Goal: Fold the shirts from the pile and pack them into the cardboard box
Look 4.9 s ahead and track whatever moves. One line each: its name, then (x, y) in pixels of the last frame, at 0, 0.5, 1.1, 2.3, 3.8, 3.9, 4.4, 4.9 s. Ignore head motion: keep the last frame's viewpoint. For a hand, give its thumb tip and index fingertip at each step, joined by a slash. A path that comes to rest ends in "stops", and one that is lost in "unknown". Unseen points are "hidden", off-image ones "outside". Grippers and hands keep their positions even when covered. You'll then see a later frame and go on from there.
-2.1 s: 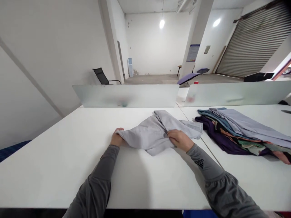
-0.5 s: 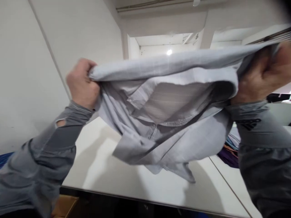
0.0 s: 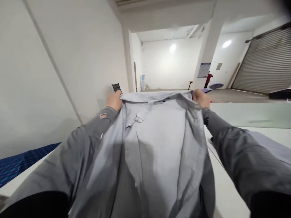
light grey button-up shirt: (155, 154) (151, 170) (154, 163) (154, 160) (161, 177) (161, 176) (157, 176) (160, 174)
left hand: (120, 97)/(121, 96) (147, 164)/(146, 152) (123, 176)/(121, 165) (135, 190)/(132, 177) (116, 191)/(112, 185) (115, 192)/(112, 186) (106, 191)/(111, 185) (128, 163)/(130, 159)

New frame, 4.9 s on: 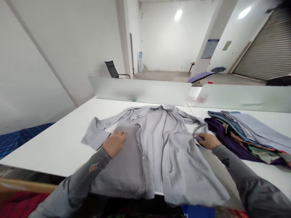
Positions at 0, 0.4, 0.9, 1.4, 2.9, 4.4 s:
light grey button-up shirt: (154, 148) (153, 146) (151, 142) (151, 141) (147, 137) (152, 141)
left hand: (124, 138)/(127, 136) (130, 120)/(130, 120) (137, 115)/(136, 115) (143, 107)/(145, 106) (108, 113)/(107, 113) (145, 127)/(147, 128)
right hand: (199, 140)/(197, 139) (190, 111)/(190, 108) (167, 112)/(169, 111) (166, 109)/(165, 110) (146, 103)/(146, 100) (166, 115)/(165, 116)

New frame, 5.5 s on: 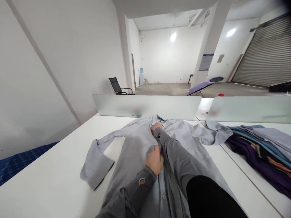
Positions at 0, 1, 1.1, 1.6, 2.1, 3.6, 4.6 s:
light grey button-up shirt: (159, 160) (162, 161) (162, 162) (161, 160) (159, 155) (166, 175) (169, 188)
left hand: (159, 156)/(161, 151) (160, 158)/(164, 153) (159, 158)/(164, 154) (161, 159)/(166, 155) (161, 158)/(165, 154) (163, 166)/(162, 163) outside
right hand: (151, 124)/(153, 122) (163, 125)/(162, 126) (162, 127)/(161, 127) (161, 121)/(159, 121) (154, 117)/(155, 116) outside outside

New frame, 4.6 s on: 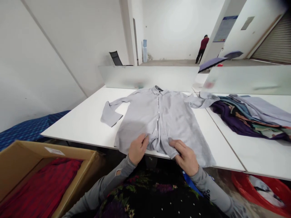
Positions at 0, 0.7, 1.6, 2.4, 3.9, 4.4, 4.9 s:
light grey button-up shirt: (159, 120) (158, 120) (159, 121) (157, 121) (155, 120) (156, 122) (154, 118)
left hand: (148, 137)/(147, 144) (121, 136)/(118, 137) (158, 160)/(154, 154) (134, 138)/(134, 140) unknown
right hand: (176, 151)/(169, 144) (207, 148)/(208, 150) (177, 147)/(181, 146) (153, 149)/(153, 150) (151, 98)/(150, 97) (161, 94)/(160, 95) (159, 93)/(159, 94)

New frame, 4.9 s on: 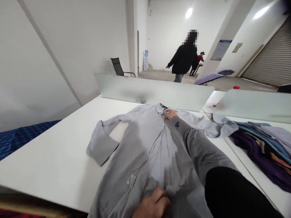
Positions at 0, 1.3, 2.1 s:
light grey button-up shirt: (160, 150) (174, 172) (173, 169)
left hand: (166, 215)/(172, 208) outside/(180, 215) (126, 194)/(124, 183)
right hand: (165, 113)/(166, 114) outside outside

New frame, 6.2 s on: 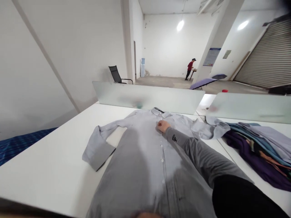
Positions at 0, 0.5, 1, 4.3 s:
light grey button-up shirt: (161, 154) (164, 164) (164, 161) (160, 157)
right hand: (160, 125)/(159, 123) (176, 184)/(174, 180) (164, 189)/(157, 172) (256, 120)/(246, 121)

